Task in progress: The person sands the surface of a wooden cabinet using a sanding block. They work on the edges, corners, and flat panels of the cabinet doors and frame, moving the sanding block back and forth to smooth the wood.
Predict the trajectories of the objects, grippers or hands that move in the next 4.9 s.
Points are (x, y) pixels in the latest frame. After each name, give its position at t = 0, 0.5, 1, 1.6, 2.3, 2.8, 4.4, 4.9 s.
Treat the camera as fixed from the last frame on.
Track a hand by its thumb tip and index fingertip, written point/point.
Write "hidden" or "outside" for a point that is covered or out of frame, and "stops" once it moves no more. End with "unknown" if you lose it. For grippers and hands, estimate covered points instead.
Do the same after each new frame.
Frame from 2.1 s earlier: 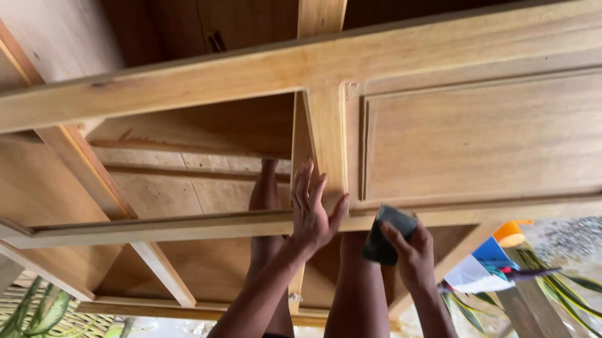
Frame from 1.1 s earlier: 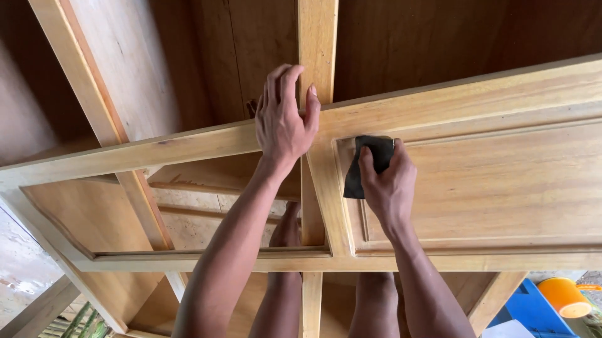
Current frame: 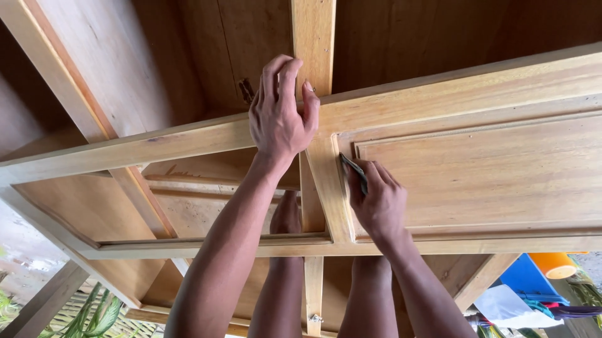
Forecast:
dark grey sanding block: (355, 172) (351, 162) (355, 180) (352, 177) (350, 157) (353, 172) (357, 204) (379, 211)
left hand: (305, 84)/(302, 63) (304, 88)/(301, 67) (304, 86)/(301, 63) (305, 87)/(301, 64) (305, 86)/(303, 65) (304, 86)/(302, 64) (309, 92)/(306, 95) (310, 93)/(306, 88)
right hand: (348, 167)/(352, 166) (347, 159)/(354, 162) (348, 165)/(360, 176) (347, 164)/(355, 169) (343, 147)/(350, 152) (344, 154)/(354, 165) (348, 186)/(356, 195) (368, 205)/(374, 201)

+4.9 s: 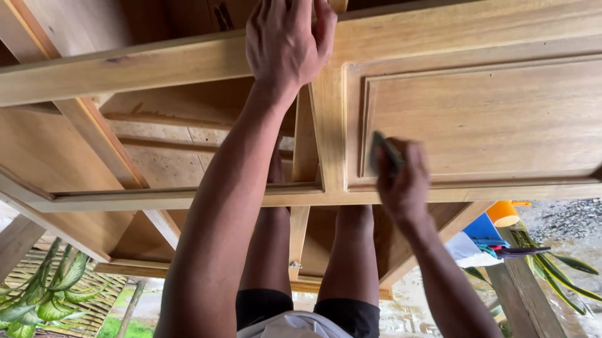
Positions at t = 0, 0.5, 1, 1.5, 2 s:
dark grey sanding block: (385, 155) (402, 86) (411, 78) (389, 81) (385, 84)
right hand: (375, 148)/(380, 144) (389, 98)/(384, 71) (391, 103)/(374, 71) (379, 100)/(364, 65) (378, 99)/(360, 72)

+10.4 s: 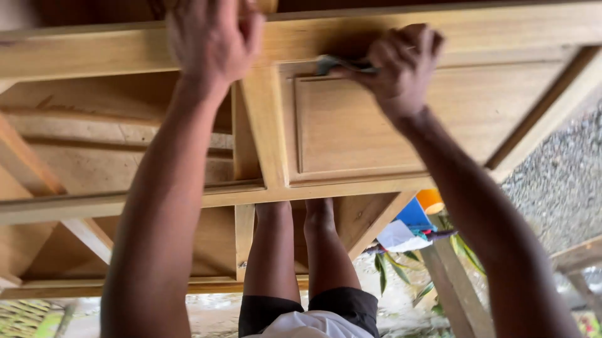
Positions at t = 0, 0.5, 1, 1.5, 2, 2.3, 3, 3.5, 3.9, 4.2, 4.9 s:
dark grey sanding block: (346, 66) (369, 66) (426, 63) (596, 84) (526, 151) (541, 97) (569, 84) (576, 96) (551, 88) (544, 105) (579, 99)
left hand: (259, 5)/outside outside outside (295, 16)/outside outside outside outside outside outside outside outside
right hand: (354, 76)/(404, 67) (362, 73)/(405, 59) (387, 55)/(404, 56) (566, 62)/(601, 81) (522, 146)/(521, 160) (526, 114)/(550, 95) (547, 111)/(585, 70) (559, 111)/outside (546, 102)/(580, 70) (531, 118)/(566, 88) (562, 124)/(586, 88)

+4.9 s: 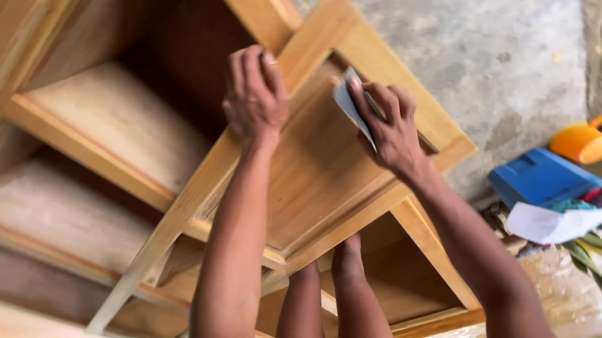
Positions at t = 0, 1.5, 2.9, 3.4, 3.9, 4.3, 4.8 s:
dark grey sanding block: (354, 105) (355, 61) (395, 100) (395, 91) (465, 154) (387, 210) (435, 181)
left hand: (271, 57)/(269, 48) (262, 60)/(258, 52) (265, 62)/(260, 56) (267, 60)/(264, 55) (267, 72)/(261, 67) (254, 180)/(235, 161) (253, 187)/(236, 165)
right hand: (356, 135)/(356, 88) (349, 92)/(361, 37) (380, 127)/(379, 80) (379, 116)/(384, 68) (448, 178)/(451, 141) (397, 216)/(373, 207) (417, 200)/(413, 180)

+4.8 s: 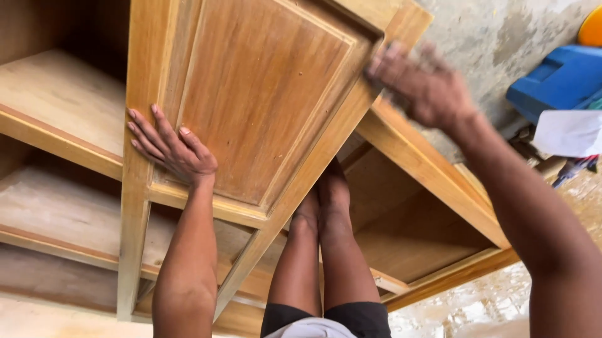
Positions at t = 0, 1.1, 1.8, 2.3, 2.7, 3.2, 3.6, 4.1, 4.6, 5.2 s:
dark grey sanding block: (388, 75) (354, 124) (388, 68) (369, 89) (394, 71) (300, 234) (315, 232) (295, 212) (294, 216) (355, 123)
left hand: (181, 129)/(154, 106) (181, 131)/(154, 108) (180, 131)/(155, 108) (178, 130)/(153, 107) (178, 136)/(152, 112) (226, 227)/(234, 209) (305, 245)/(308, 240) (239, 244)/(230, 248) (242, 244)/(238, 242) (241, 242)/(241, 242)
right hand: (373, 107)/(359, 80) (355, 135)/(347, 97) (380, 89)/(385, 54) (363, 109)/(368, 77) (369, 104)/(362, 62) (302, 232)/(296, 219) (325, 239)/(311, 233) (308, 216)/(290, 203) (309, 216)/(282, 217) (386, 122)/(336, 134)

